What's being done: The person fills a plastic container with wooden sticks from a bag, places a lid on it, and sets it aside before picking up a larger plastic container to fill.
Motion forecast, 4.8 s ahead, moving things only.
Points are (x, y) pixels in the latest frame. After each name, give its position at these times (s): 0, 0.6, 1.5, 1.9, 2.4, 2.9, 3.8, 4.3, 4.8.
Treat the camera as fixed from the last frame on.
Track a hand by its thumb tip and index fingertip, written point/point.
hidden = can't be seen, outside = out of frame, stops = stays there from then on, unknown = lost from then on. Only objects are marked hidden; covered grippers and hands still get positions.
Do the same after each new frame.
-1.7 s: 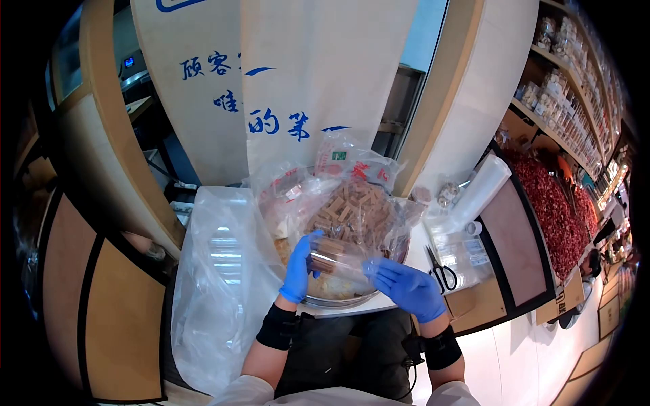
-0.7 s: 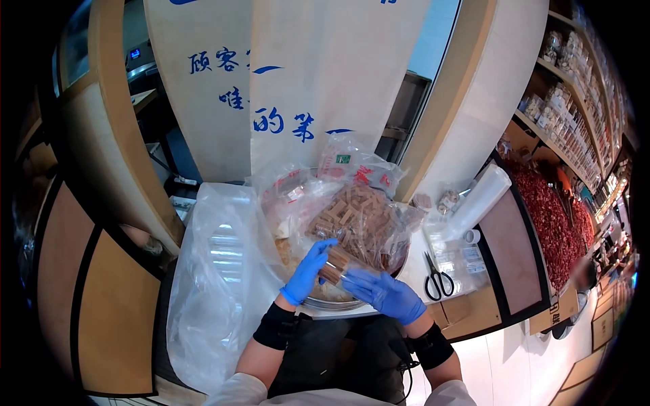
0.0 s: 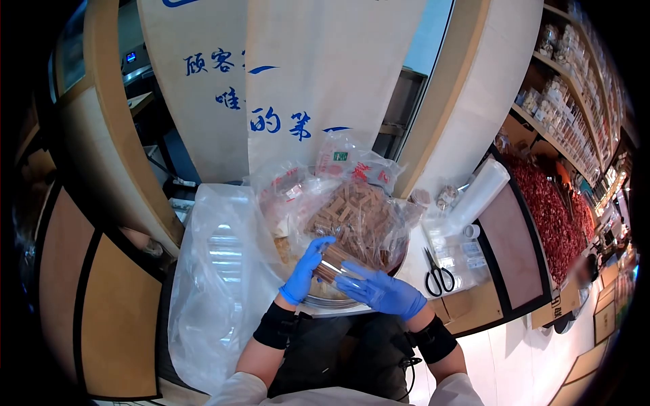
clear cylindrical plastic jar: (345, 269) (330, 246) (334, 250) (335, 250) (336, 252) (335, 252) (333, 250) stops
small bunch of brown wooden sticks: hidden hidden hidden hidden hidden hidden hidden (396, 239) (369, 251)
left hand: (319, 251)/(332, 238) (292, 236)/(302, 227) (294, 236)/(306, 226) (298, 235)/(308, 226) (299, 235)/(311, 227) (301, 236)/(312, 227) (296, 234)/(307, 226) stops
right hand: (371, 273)/(345, 268) (403, 240)/(394, 246) (370, 251)/(376, 232) (376, 254)/(378, 228) (374, 252)/(376, 244) (376, 251)/(380, 241) (398, 242)/(400, 228) (410, 238)/(403, 222) (368, 245)/(366, 237)

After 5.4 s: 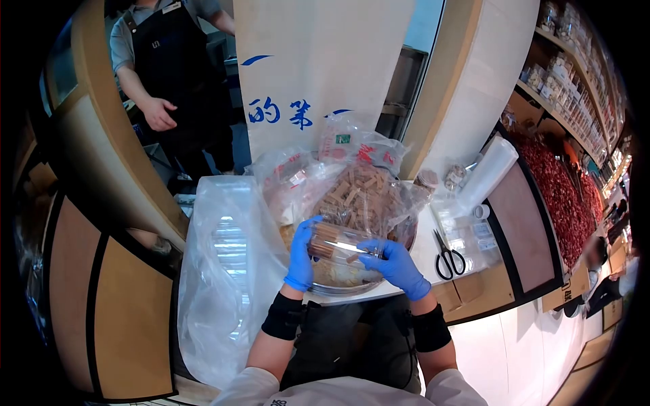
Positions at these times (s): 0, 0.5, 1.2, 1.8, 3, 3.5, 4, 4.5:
clear cylindrical plastic jar: (342, 246) (345, 250) (352, 263) (353, 262) (351, 258) (348, 249) (354, 253) (353, 254)
left hand: (309, 227)/(320, 217) (312, 227)/(325, 219) (324, 230)/(342, 230) (323, 230)/(341, 229) (319, 228)/(336, 225) (314, 220)/(332, 229) (322, 226)/(335, 229) (320, 227)/(334, 224)
right hand: (362, 257)/(358, 247) (364, 266)/(357, 256) (362, 283)/(348, 258) (362, 284)/(354, 252) (364, 283)/(358, 260) (377, 247)/(382, 242) (362, 262)/(359, 255) (360, 264)/(359, 256)

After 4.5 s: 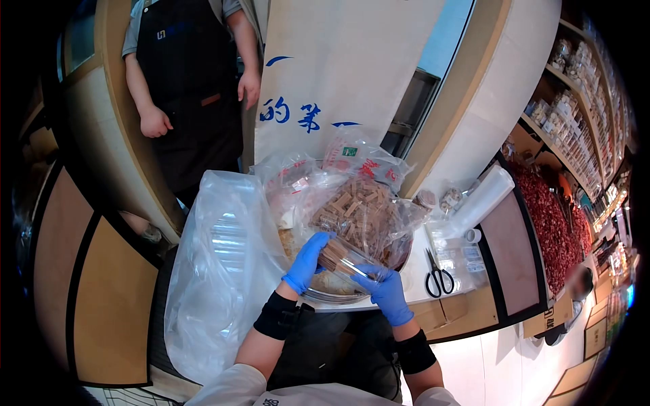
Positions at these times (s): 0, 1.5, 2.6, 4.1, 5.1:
left hand: (322, 234)/(335, 232) (328, 237)/(339, 233) (332, 239)/(338, 243) (309, 225)/(325, 232) (322, 232)/(337, 233)
right hand: (357, 274)/(357, 266) (359, 277)/(362, 270) (362, 284)/(355, 268) (393, 261)/(395, 244) (359, 275)/(355, 263)

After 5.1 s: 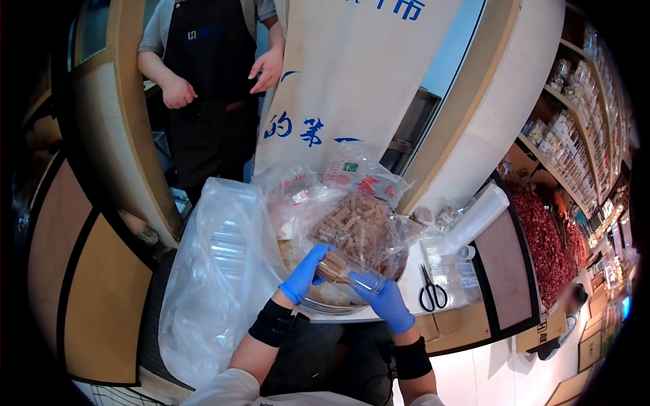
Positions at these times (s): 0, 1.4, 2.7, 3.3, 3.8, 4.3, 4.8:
clear cylindrical plastic jar: (349, 274) (351, 281) (347, 273) (341, 263) (341, 260) (337, 257) (329, 268)
left hand: (322, 245)/(335, 246) (327, 249)/(339, 257) (321, 243)/(332, 250) (309, 238)/(322, 242) (310, 238)/(322, 241) (301, 234)/(320, 238) (306, 241)/(325, 242)
right hand: (355, 287)/(353, 276) (359, 294)/(352, 270) (377, 285)/(369, 273) (374, 266)/(377, 259) stops

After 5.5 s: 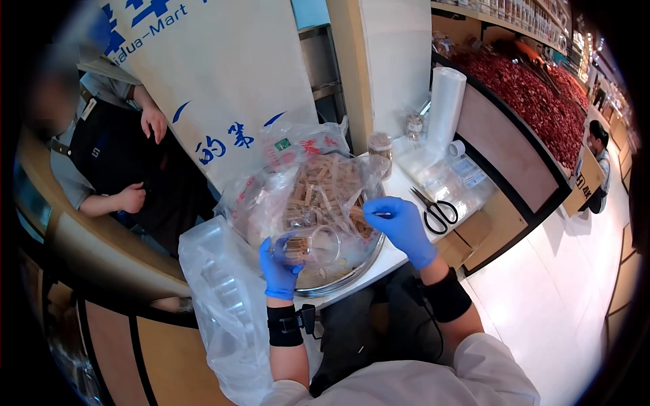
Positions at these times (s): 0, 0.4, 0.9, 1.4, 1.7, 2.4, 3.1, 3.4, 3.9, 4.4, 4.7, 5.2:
clear cylindrical plastic jar: (307, 247) (314, 254) (323, 253) (322, 254) (326, 254) stops
small bunch of brown wooden sticks: (374, 213) (339, 263) (318, 249) hidden hidden hidden hidden hidden hidden hidden hidden hidden
left hand: (266, 237)/(291, 230) (277, 236)/(297, 232) (285, 237)/(301, 233) (289, 237)/(305, 238) stops
right hand: (370, 215)/(367, 208) (338, 267)/(332, 261) (333, 261)/(324, 250) (335, 267)/(320, 258) (335, 265)/(326, 253) (335, 273)/(321, 261) (339, 277)/(321, 268) (337, 278)/(318, 269) (353, 279)/(327, 270) (353, 283)/(332, 272) (358, 281)/(341, 274) (357, 287)/(334, 270)

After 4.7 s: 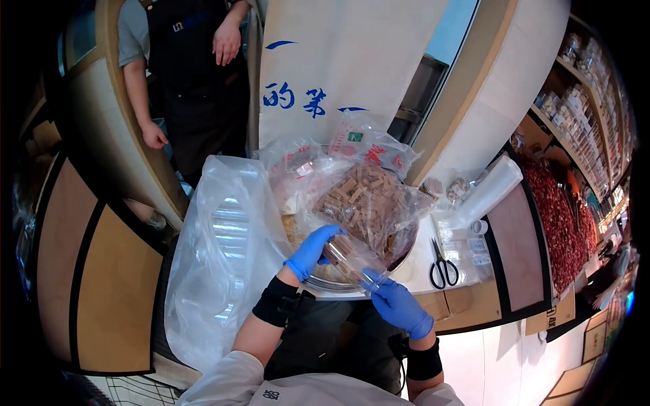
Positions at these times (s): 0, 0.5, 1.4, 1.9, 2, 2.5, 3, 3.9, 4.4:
clear cylindrical plastic jar: (355, 261) (356, 260) (356, 266) (355, 263) (355, 263) (344, 232) (326, 215) (336, 217) (321, 219)
left hand: (333, 224)/(346, 230) (332, 222)/(345, 231) (336, 227)/(349, 237) (333, 224)/(348, 234) (333, 224)/(348, 234) (305, 207)/(328, 215) (292, 207)/(322, 215) (295, 205)/(321, 213) (293, 205)/(315, 215)
right hand: (373, 293)/(361, 280) (372, 298)/(362, 274) (354, 304)/(351, 263) (349, 298)/(353, 258) (350, 299)/(351, 258) (413, 237)/(405, 238) (375, 224)/(384, 220) (378, 231)/(382, 227) (374, 242)/(377, 238)

